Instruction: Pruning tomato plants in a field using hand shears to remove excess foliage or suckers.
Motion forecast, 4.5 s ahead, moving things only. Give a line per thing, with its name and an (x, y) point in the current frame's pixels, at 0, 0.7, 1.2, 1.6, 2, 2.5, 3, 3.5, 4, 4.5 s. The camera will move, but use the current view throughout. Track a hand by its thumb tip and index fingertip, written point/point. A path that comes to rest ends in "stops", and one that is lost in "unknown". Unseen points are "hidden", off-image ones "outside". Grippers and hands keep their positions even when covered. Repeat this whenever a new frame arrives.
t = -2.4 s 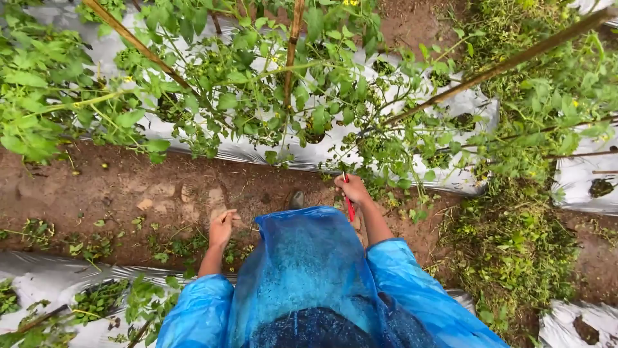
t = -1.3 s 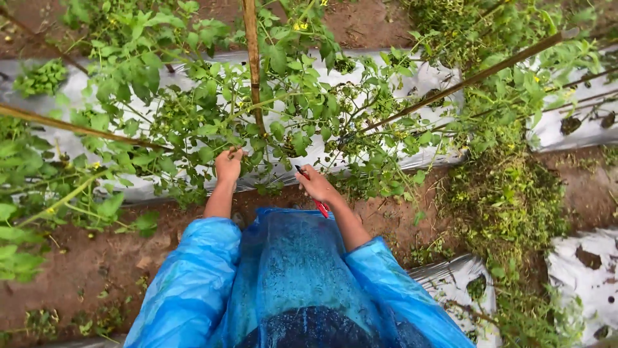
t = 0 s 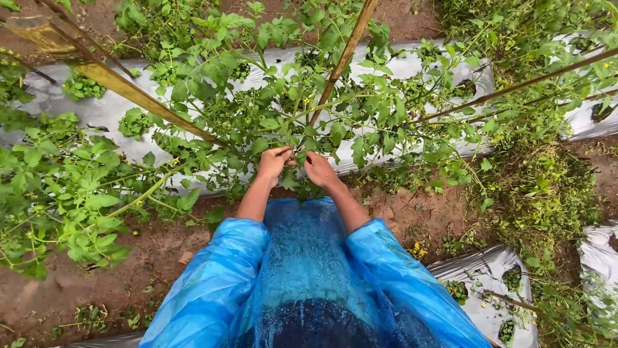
red-handled pruning shears: hidden hidden (310, 163) (351, 161) (336, 192) (337, 188) (341, 198) (333, 199) (336, 198) hidden
left hand: (289, 152)/(287, 148) (287, 151)/(286, 150) (290, 154)/(287, 150) (301, 155)/(279, 146) (298, 158)/(282, 145) (309, 158)/(309, 159) (308, 155)/(299, 150) (306, 151)/(300, 150) stops
right hand: (305, 160)/(303, 161) (302, 150)/(302, 152) (301, 142)/(303, 154) (336, 156)/(342, 169) (319, 181)/(322, 175) (322, 174)/(324, 170) (338, 165)/(337, 169) (316, 167)/(314, 165) (317, 172)/(306, 167) (318, 163)/(319, 167)

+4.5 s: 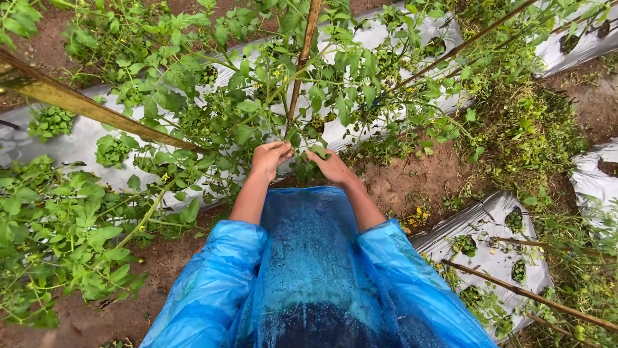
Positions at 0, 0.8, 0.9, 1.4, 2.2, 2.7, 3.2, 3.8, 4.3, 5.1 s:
red-handled pruning shears: hidden hidden hidden hidden (321, 164) (336, 185) (311, 181) (313, 177) (343, 181) (341, 166)
left hand: (290, 143)/(286, 143) (294, 140)/(289, 142) (294, 139)/(290, 143) (289, 137)/(283, 140) (293, 143)/(290, 145) (281, 160)/(282, 160) (287, 155)/(289, 157) (289, 153)/(289, 152) (287, 173)/(291, 160) (221, 192)/(223, 189)
right hand: (309, 150)/(310, 154) (312, 151)/(310, 156) (310, 152)/(309, 159) (307, 151)/(313, 164) (301, 157)/(304, 159) (308, 156)/(312, 162) (292, 158)/(295, 166) (294, 151)/(293, 164) (328, 158)/(330, 161) (330, 149)/(329, 149)

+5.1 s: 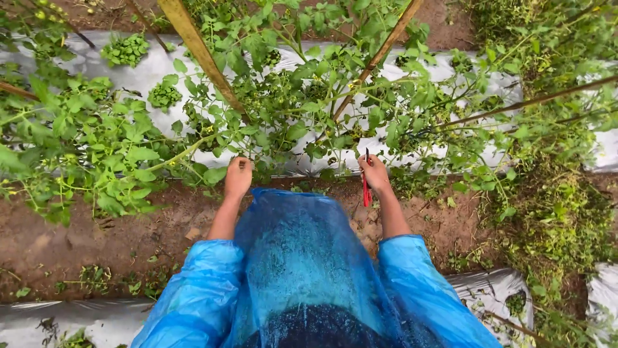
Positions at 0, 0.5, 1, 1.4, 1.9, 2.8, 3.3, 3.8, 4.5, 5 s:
red-handled pruning shears: (366, 180) (382, 204) (356, 187) (341, 175) (345, 176) (349, 193) (340, 189) (313, 181) (294, 191) (268, 184)
left hand: (248, 162)/(250, 160) (305, 159)/(305, 142) (314, 158)/(316, 155) (312, 162)/(315, 157) (313, 166)/(316, 157) (283, 181)/(285, 175) (243, 149)/(246, 146) (228, 137)/(237, 136) (233, 142)/(231, 136) (232, 143)/(231, 138)
right hand: (362, 160)/(360, 160) (369, 180)/(368, 181) (335, 163)/(335, 170) (320, 149)/(324, 164) (327, 149)/(330, 169) (328, 174)/(331, 181) (323, 170)/(322, 174) (304, 160)/(303, 164) (290, 164)/(291, 166) (258, 158)/(264, 164)

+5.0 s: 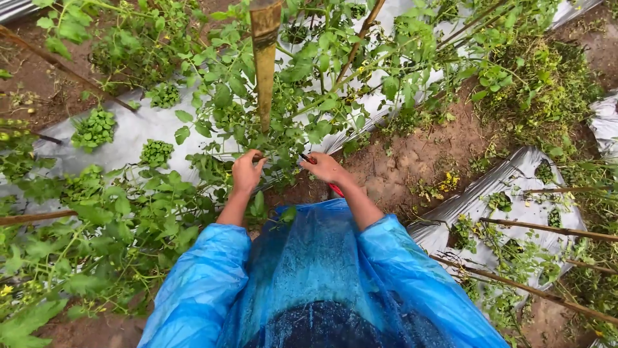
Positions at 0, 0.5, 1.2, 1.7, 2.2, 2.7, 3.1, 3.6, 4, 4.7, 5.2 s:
red-handled pruning shears: (323, 177) (303, 158) (305, 161) (294, 161) (292, 160) (322, 161) (320, 168) (318, 166) (311, 165) stops
left hand: (264, 159)/(261, 156) (267, 157)/(266, 153) (269, 157)/(267, 153) (269, 156)/(271, 153) (267, 157)/(270, 155) (267, 159)/(271, 154) (269, 161)/(272, 153) (268, 163)/(271, 153) (269, 161)/(272, 148) (269, 162)/(271, 149) (270, 161)/(273, 159)
right hand: (303, 159)/(308, 162) (286, 155)/(299, 168) (288, 158)/(299, 173) (278, 157)/(290, 173) (277, 159)/(290, 171) (290, 160)/(302, 161) (282, 158)/(297, 160) (276, 161)/(294, 164) (273, 158)/(292, 164) (276, 151)/(289, 163) (287, 161)/(302, 164)

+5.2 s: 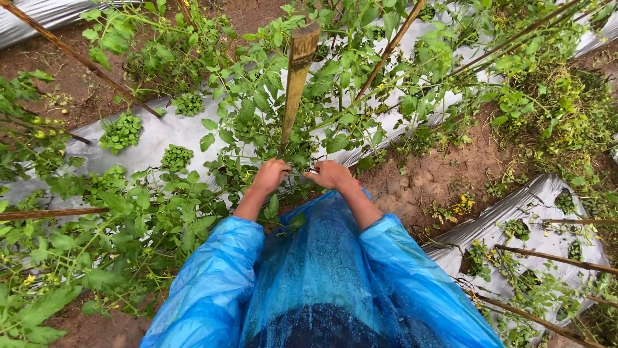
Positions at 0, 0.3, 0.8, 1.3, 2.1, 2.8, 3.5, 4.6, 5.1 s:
red-handled pruning shears: (326, 175) (334, 180) (346, 191) (357, 200) (345, 201) (352, 186) (366, 195) (333, 158) (339, 139)
long leafy tomato stem: hidden hidden hidden hidden (252, 226) (279, 179) (219, 135) (337, 125) (353, 96)
left hand: (286, 173)/(289, 171) (287, 174)/(291, 171) (286, 168)/(288, 165) (291, 164)/(293, 154) (258, 202)/(260, 198) (275, 174)/(276, 160) (220, 134)/(221, 127) (311, 162)/(320, 139) (270, 161)/(259, 147)
right hand: (304, 174)/(318, 177) (299, 176)/(313, 184) (335, 147)/(340, 162) (337, 184)/(347, 183) (322, 202)/(333, 204) (335, 170)/(332, 169) (350, 180)/(349, 179) (331, 142)/(332, 147) (320, 113)/(351, 110)

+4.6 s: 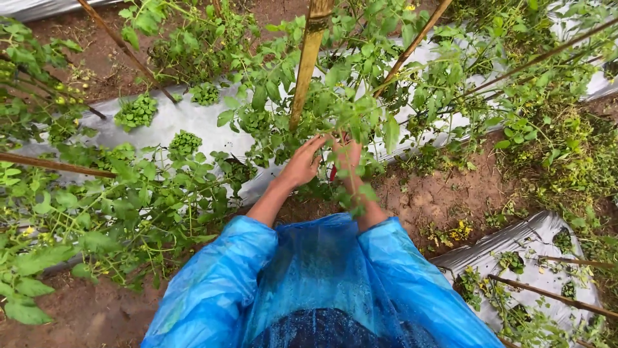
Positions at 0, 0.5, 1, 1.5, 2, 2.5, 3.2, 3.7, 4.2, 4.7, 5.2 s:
red-handled pruning shears: (337, 162) (345, 143) (327, 127) (327, 153) (340, 156) (347, 203) (327, 203) (331, 203) (334, 203) (319, 195) (321, 194)
long leafy tomato stem: (346, 130) (364, 104) (330, 86) (311, 99) (310, 97) (307, 105) (312, 108) stops
left hand: (316, 161)/(328, 140) (276, 157)/(267, 143) (291, 174)/(288, 166) (284, 125)/(289, 101) (305, 112)/(290, 104) (290, 125)/(291, 112) (299, 125)/(299, 118) (299, 126)/(299, 112) stops
right hand: (338, 147)/(337, 151) (330, 115)/(361, 118) (309, 109)/(313, 108) (306, 111)/(309, 106) (314, 125)/(314, 128) (332, 175)/(331, 180) (315, 157)/(312, 167) (313, 160)/(305, 161) (314, 166)/(313, 165) (305, 164)/(300, 161) (310, 156)/(307, 167)

